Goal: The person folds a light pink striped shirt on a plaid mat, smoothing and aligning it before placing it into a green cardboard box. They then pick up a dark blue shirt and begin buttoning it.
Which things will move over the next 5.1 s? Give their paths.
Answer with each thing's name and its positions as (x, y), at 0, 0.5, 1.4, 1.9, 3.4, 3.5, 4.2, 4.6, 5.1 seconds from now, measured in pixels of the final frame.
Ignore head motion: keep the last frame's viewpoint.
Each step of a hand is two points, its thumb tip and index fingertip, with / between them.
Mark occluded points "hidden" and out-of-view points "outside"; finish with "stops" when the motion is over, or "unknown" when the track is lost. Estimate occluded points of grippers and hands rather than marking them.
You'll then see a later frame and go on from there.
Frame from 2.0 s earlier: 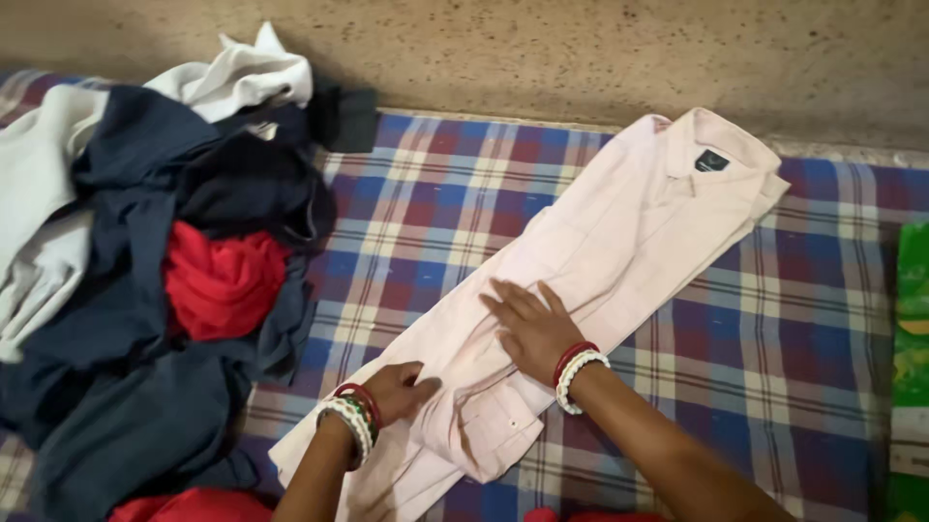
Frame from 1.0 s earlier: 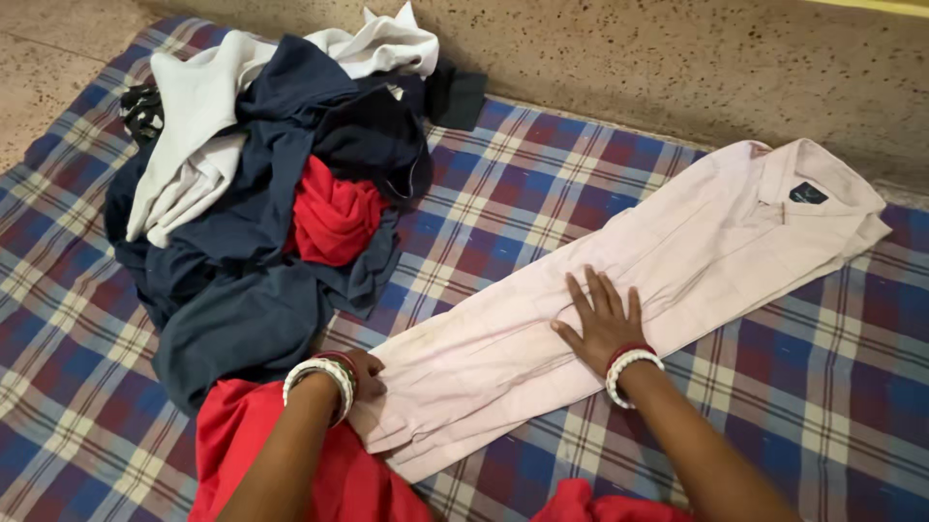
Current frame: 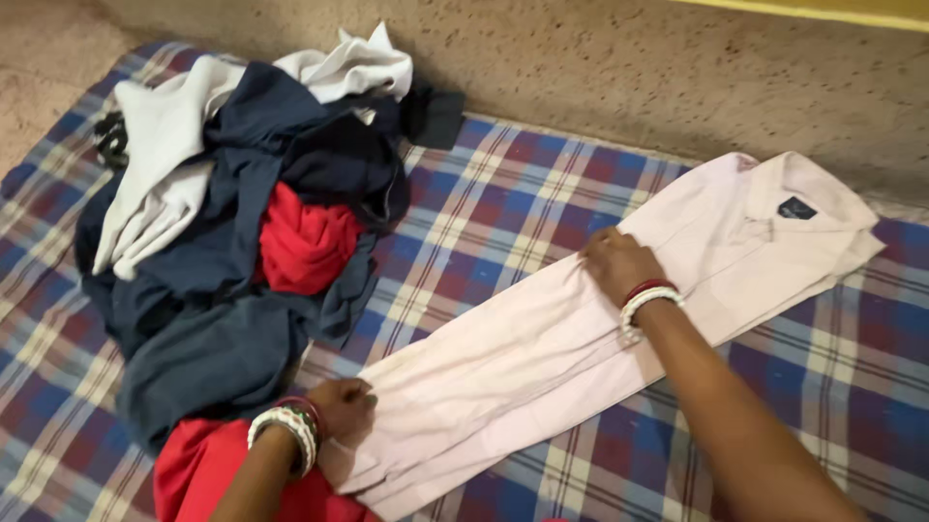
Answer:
light pink striped shirt: (602, 319) (603, 315) (595, 313) (652, 302) (695, 276) (684, 284) (650, 299) (636, 298) (630, 305)
left hand: (375, 399)/(372, 406) (378, 377)/(377, 366) (469, 354)/(448, 314) (636, 231)/(629, 202) (634, 286)/(636, 246) (630, 291)/(629, 252) (557, 331)/(551, 293) (513, 334)/(500, 297) (503, 336)/(497, 298)
right hand: (584, 264)/(584, 259) (600, 243)/(607, 233) (553, 309)/(557, 270) (711, 253)/(717, 235) (644, 253)/(666, 218) (648, 258)/(669, 221) (609, 278)/(620, 247) (638, 241)/(652, 207) (571, 323)/(585, 279)

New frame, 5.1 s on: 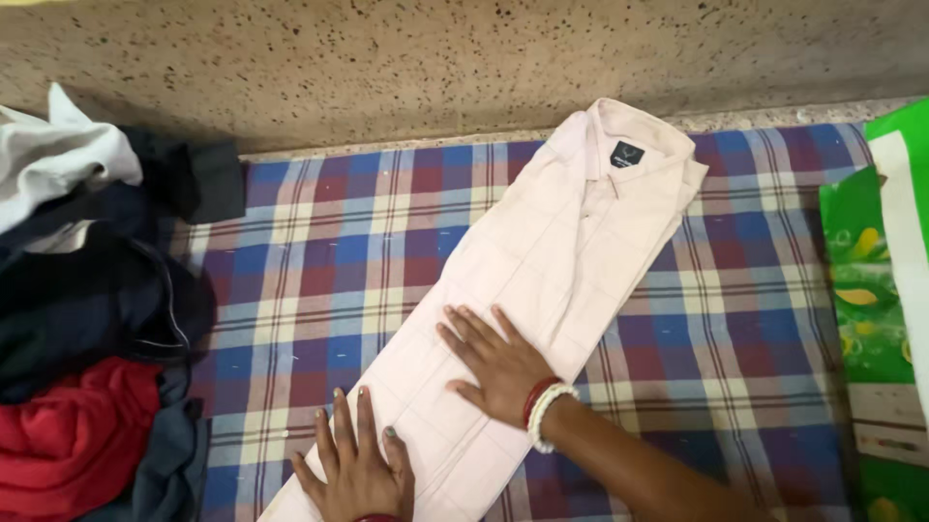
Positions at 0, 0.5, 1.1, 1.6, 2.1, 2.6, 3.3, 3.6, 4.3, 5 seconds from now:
light pink striped shirt: (508, 326) (497, 327) (490, 329) (489, 323) (487, 323) (482, 329) (482, 332) (484, 338) (502, 347) (535, 341)
left hand: (386, 430)/(360, 387) (388, 429)/(363, 385) (388, 422)/(364, 378) (389, 421)/(366, 376) (387, 421)/(364, 376) (389, 419)/(364, 375) (398, 422)/(373, 377) (401, 419)/(376, 376) outside outside/(291, 521)
right hand: (455, 379)/(450, 318) (522, 284)/(527, 234) (477, 338)/(461, 293) (451, 352)/(435, 305) (527, 222)/(537, 182) (436, 392)/(419, 339) (419, 427)/(398, 381) (416, 425)/(390, 380) outside outside/(358, 502)

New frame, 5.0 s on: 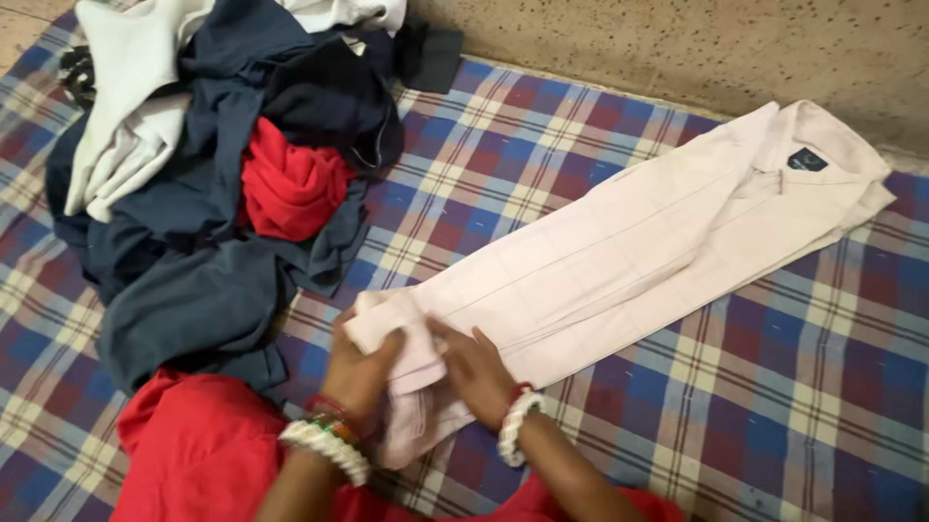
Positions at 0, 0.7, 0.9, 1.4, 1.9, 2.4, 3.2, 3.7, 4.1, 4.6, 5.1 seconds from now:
light pink striped shirt: (617, 261) (645, 250) (638, 249) (640, 237) (641, 234) (636, 247) (625, 232) (631, 239) (634, 236) (642, 247) (638, 248)
left hand: (399, 333)/(386, 302) (477, 312)/(472, 275) (476, 335)/(454, 284) (519, 324)/(501, 277) (495, 321)/(484, 276) (501, 330)/(486, 282) (509, 298)/(501, 255) stops
right hand: (438, 347)/(432, 316) (556, 283)/(556, 260) (510, 317)/(530, 247) (550, 246)/(543, 202) (495, 304)/(492, 264) (511, 299)/(524, 253) (516, 302)/(512, 258) (532, 288)/(534, 250) (558, 276)/(566, 238) (534, 287)/(532, 248) (541, 304)/(545, 261)

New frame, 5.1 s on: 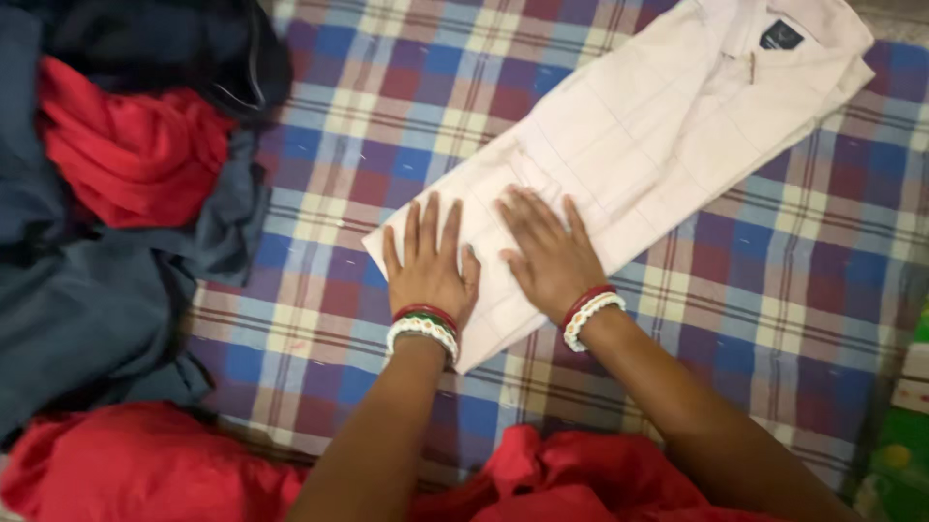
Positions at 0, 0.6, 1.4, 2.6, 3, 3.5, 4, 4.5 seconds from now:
light pink striped shirt: (617, 167) (604, 162) (643, 177) (638, 129) (636, 125) (625, 141) (458, 237) (548, 168)
left hand: (467, 249)/(453, 200) (402, 271)/(350, 252) (560, 124)/(459, 73) (553, 166)/(535, 112) (545, 163)/(523, 114) (497, 189)/(466, 184) (330, 263)/(298, 248) (535, 178)/(476, 146)
right hand: (505, 252)/(503, 197) (502, 234)/(492, 185) (647, 117)/(551, 130) (548, 166)/(544, 114) (631, 97)/(631, 51) (598, 147)/(601, 95) (433, 248)/(426, 202) (651, 137)/(628, 136)

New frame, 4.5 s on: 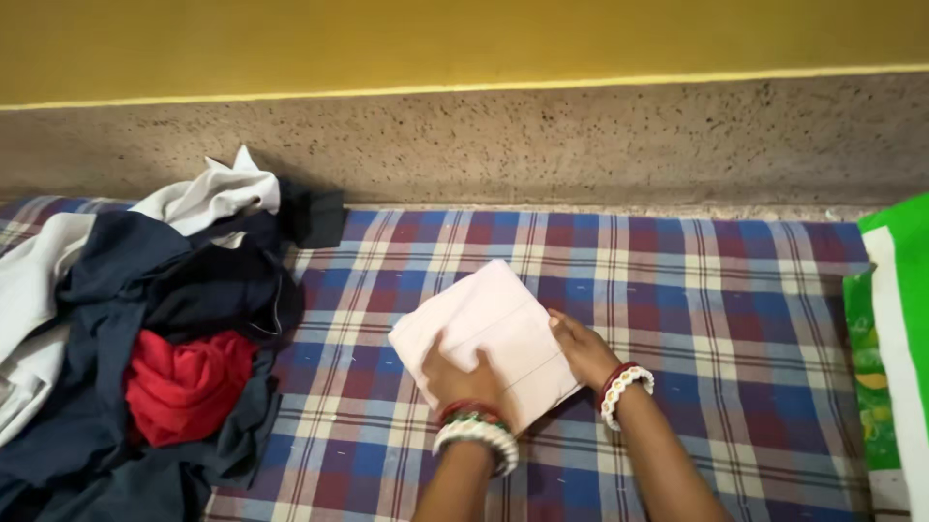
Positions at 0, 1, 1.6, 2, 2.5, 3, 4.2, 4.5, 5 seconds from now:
light pink striped shirt: (489, 345) (494, 368) (488, 377) (486, 365) (485, 368) (489, 369) (490, 370) (492, 369) (495, 381)
left hand: (479, 353)/(437, 338) (497, 355)/(489, 315) (460, 315)/(450, 283) (495, 368)/(493, 329) (492, 370)/(491, 333) (493, 371)/(492, 334) (493, 374)/(493, 340) (494, 372)/(494, 332) (439, 363)/(409, 342)
right hand: (549, 316)/(544, 315) (504, 354)/(510, 317) (503, 360)/(503, 322) (506, 362)/(502, 325) (512, 341)/(525, 303) (494, 368)/(498, 330) (484, 376)/(482, 335) (527, 351)/(538, 308) (538, 349)/(562, 319)

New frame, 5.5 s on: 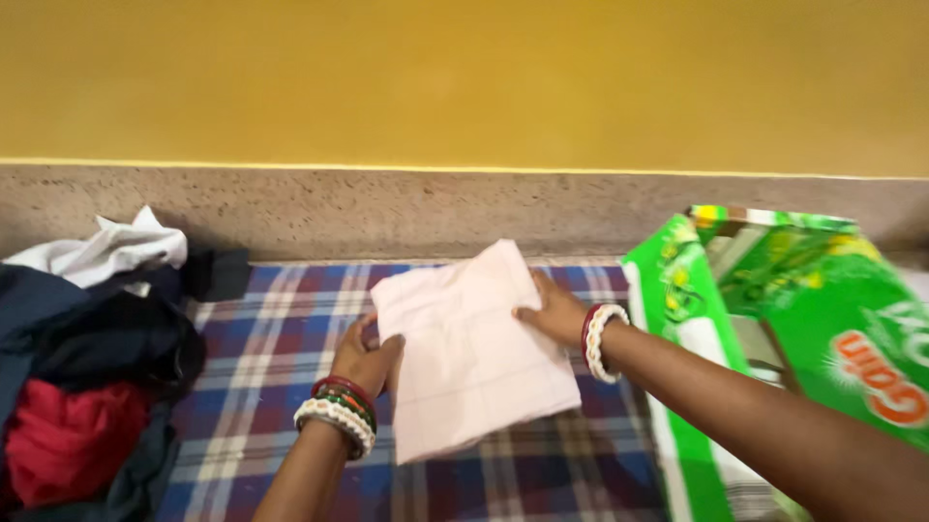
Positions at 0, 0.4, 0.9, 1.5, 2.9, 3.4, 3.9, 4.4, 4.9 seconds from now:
light pink striped shirt: (472, 351) (575, 346) (780, 331) (785, 338) (712, 349) (709, 346) (723, 335) stops
left hand: (399, 340)/(378, 317) (493, 325)/(467, 293) (695, 293)/(662, 250) (737, 298)/(740, 253) (665, 302)/(644, 304) (649, 303)/(640, 324) (706, 299)/(686, 284) (708, 329)/(673, 310) (676, 285)/(650, 301)
right hand: (515, 313)/(526, 275) (638, 314)/(643, 270) (877, 317)/(862, 284) (829, 328)/(834, 304) (747, 365)/(759, 355) (742, 367)/(750, 354) (750, 357)/(777, 329) (735, 368)/(752, 334) (750, 371)/(756, 333)

